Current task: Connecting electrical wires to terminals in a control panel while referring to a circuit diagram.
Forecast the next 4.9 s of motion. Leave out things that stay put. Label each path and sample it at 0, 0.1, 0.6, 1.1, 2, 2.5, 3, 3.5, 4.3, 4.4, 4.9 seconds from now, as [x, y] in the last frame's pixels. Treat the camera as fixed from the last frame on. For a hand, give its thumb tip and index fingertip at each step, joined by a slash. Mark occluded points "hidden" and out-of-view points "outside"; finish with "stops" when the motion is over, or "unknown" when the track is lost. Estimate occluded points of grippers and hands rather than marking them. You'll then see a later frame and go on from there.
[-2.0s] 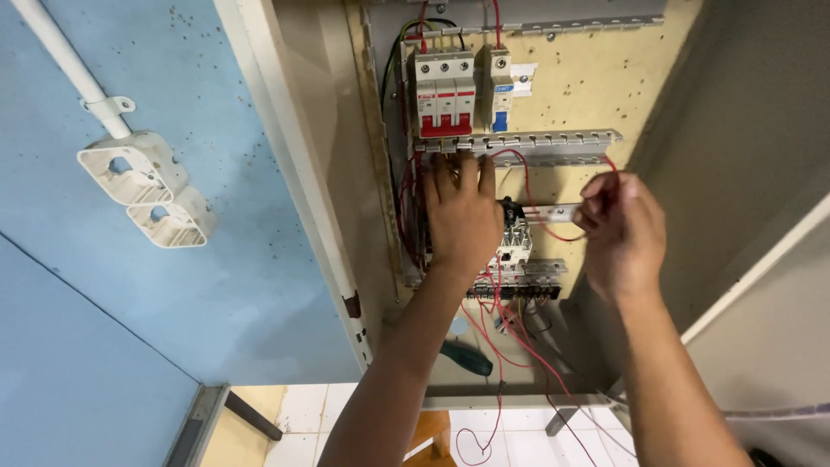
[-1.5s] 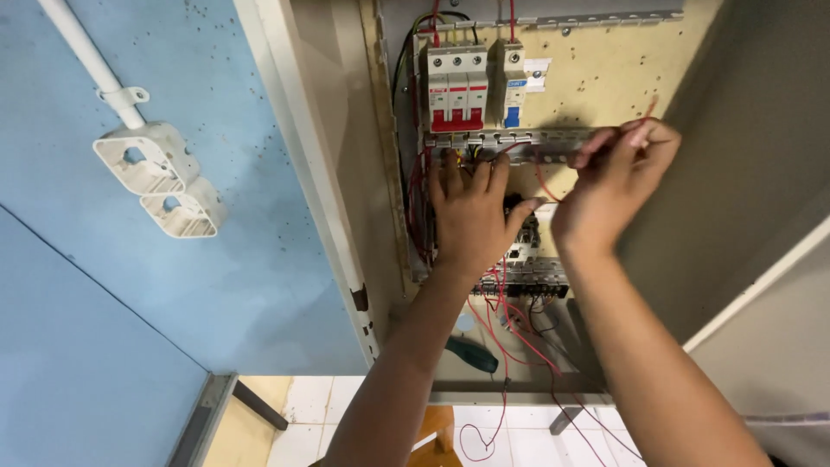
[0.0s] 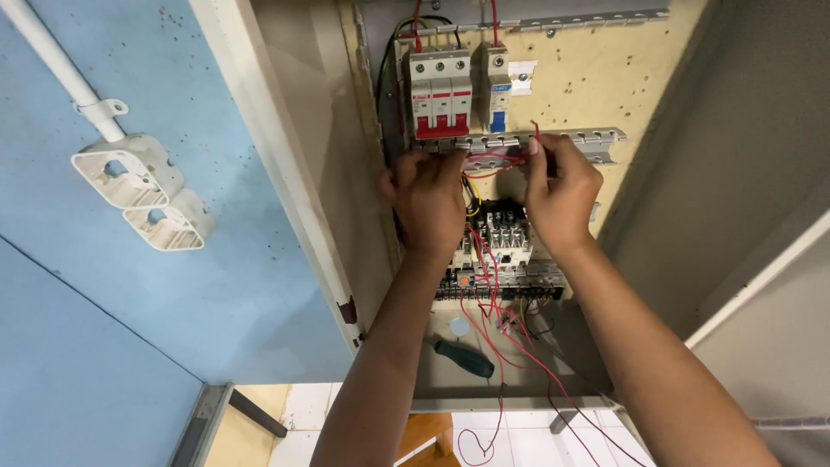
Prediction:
left hand: [453, 163]/[462, 157] [462, 163]/[472, 159] [480, 155]/[478, 162] [508, 192]/[485, 165] [479, 160]/[477, 167] [484, 188]/[484, 166] [458, 171]/[463, 161] [472, 160]/[466, 165] [512, 182]/[492, 166] [512, 184]/[493, 163] [491, 186]/[490, 160]
right hand: [538, 139]/[532, 144] [547, 138]/[543, 143] [563, 146]/[559, 150] [568, 149]/[562, 154] [546, 158]/[545, 165] [518, 156]/[508, 144] [553, 143]/[537, 149] [575, 132]/[559, 137] [511, 166]/[510, 158] [514, 160]/[511, 156] [514, 155]/[517, 154]

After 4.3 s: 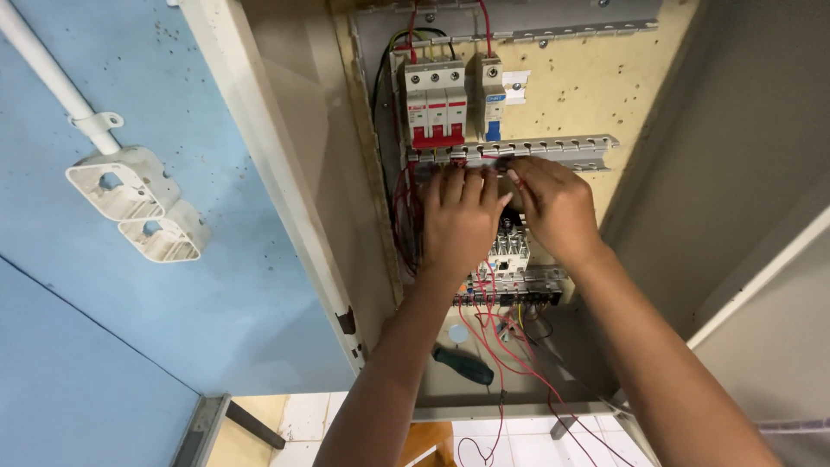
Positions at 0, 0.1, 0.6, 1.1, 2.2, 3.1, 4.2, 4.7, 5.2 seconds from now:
red electrical wire: [506, 169] [504, 166] [504, 163] [497, 169] [504, 147] [504, 144] [508, 150] [505, 154] [489, 153]
left hand: [509, 190]/[489, 175] [509, 192]/[490, 172] [488, 195]/[487, 169] [476, 205]/[483, 161] [491, 161]/[487, 150] [496, 150]/[487, 149] [496, 171]/[485, 173] [501, 182]/[495, 163] [483, 156]/[481, 145]
right hand: [508, 174]/[506, 167] [510, 168]/[508, 164] [511, 163]/[513, 162] [506, 169]/[510, 159] [510, 135]/[518, 136] [504, 133]/[519, 134] [515, 113]/[521, 131] [504, 132]/[510, 141] [496, 149]/[505, 154]

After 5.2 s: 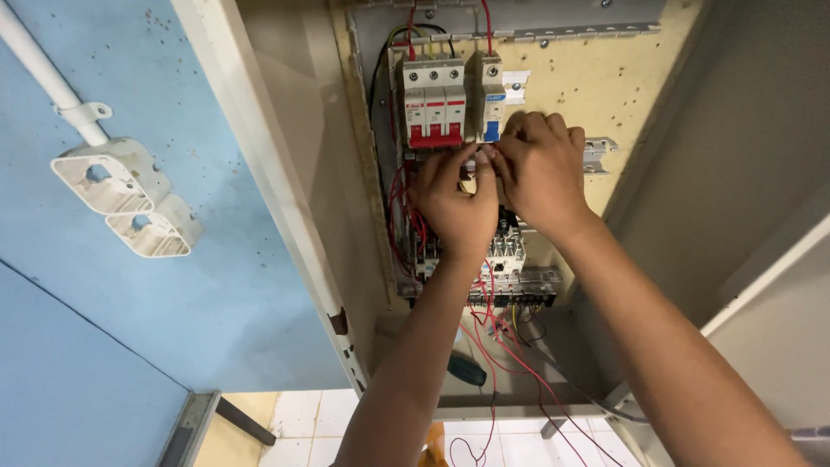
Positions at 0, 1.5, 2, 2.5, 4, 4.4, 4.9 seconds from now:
red electrical wire: [485, 154] [486, 157] [482, 175] stops
green-handled screwdriver: [458, 367] [458, 367] [458, 367] [459, 397] [522, 274] [516, 256] [518, 256]
right hand: [493, 151]/[501, 156] [490, 148]/[493, 150] [436, 432]/[426, 420] [496, 443]/[484, 413] [511, 314]/[550, 285] [485, 329]/[513, 284] [507, 305]/[508, 310]

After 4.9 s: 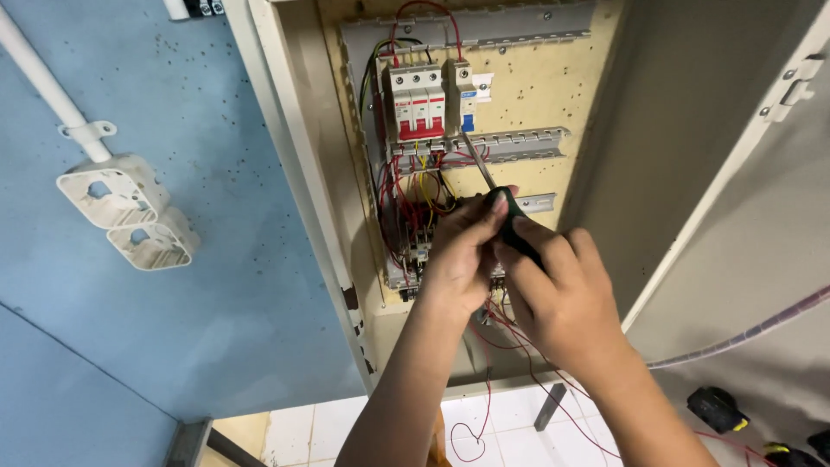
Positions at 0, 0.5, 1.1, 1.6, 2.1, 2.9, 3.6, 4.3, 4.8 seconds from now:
green-handled screwdriver: [506, 214] [505, 219] [534, 334] [448, 358] [459, 360] stops
left hand: [502, 201]/[511, 197] [505, 204]/[515, 199] [461, 307]/[465, 276] unknown
right hand: [503, 251]/[504, 254] [500, 263]/[500, 264] [554, 400]/[555, 387] [466, 359]/[461, 347] [497, 288]/[491, 293] [465, 150]/[467, 152] stops

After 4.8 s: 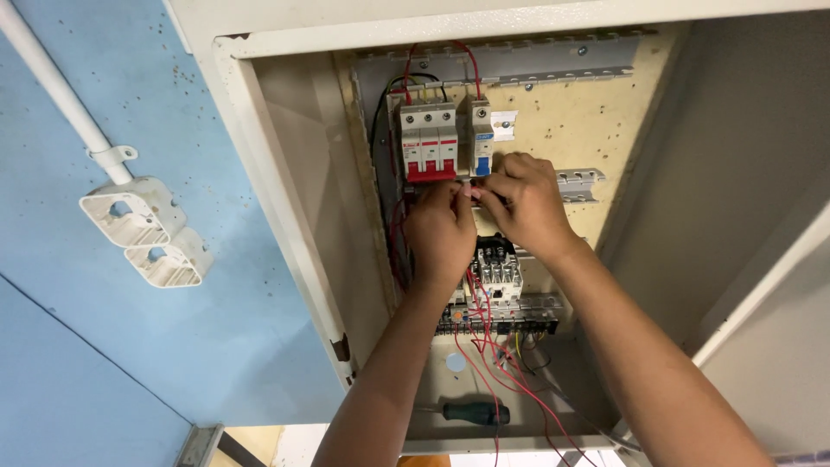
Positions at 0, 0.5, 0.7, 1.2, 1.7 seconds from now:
left hand: [466, 190]/[465, 198] [444, 189]/[446, 197] [467, 199]/[459, 187] [461, 193]/[460, 194] [469, 187]/[463, 185]

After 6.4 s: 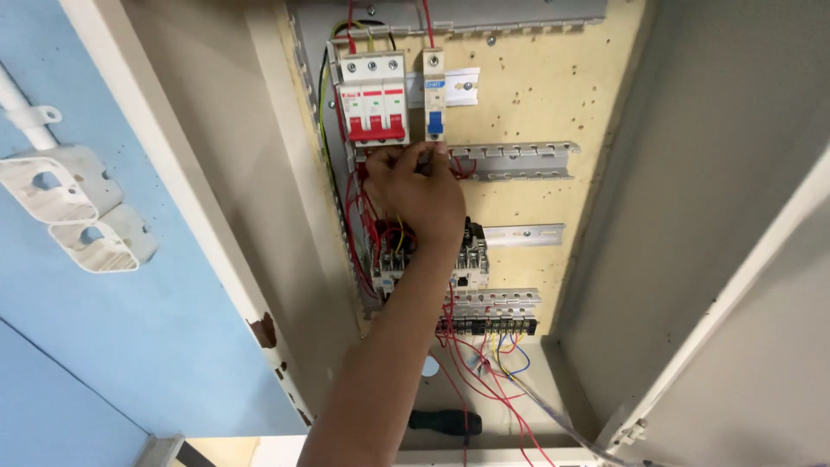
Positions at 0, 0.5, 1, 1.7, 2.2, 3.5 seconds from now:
red electrical wire: [456, 166] [458, 169] [458, 169] [430, 159] hidden [435, 160]
left hand: [449, 145]/[432, 147] [444, 150]/[432, 150] [436, 149]/[431, 150] [410, 149]/[402, 141] [413, 159]/[402, 157] [424, 164]/[423, 152]

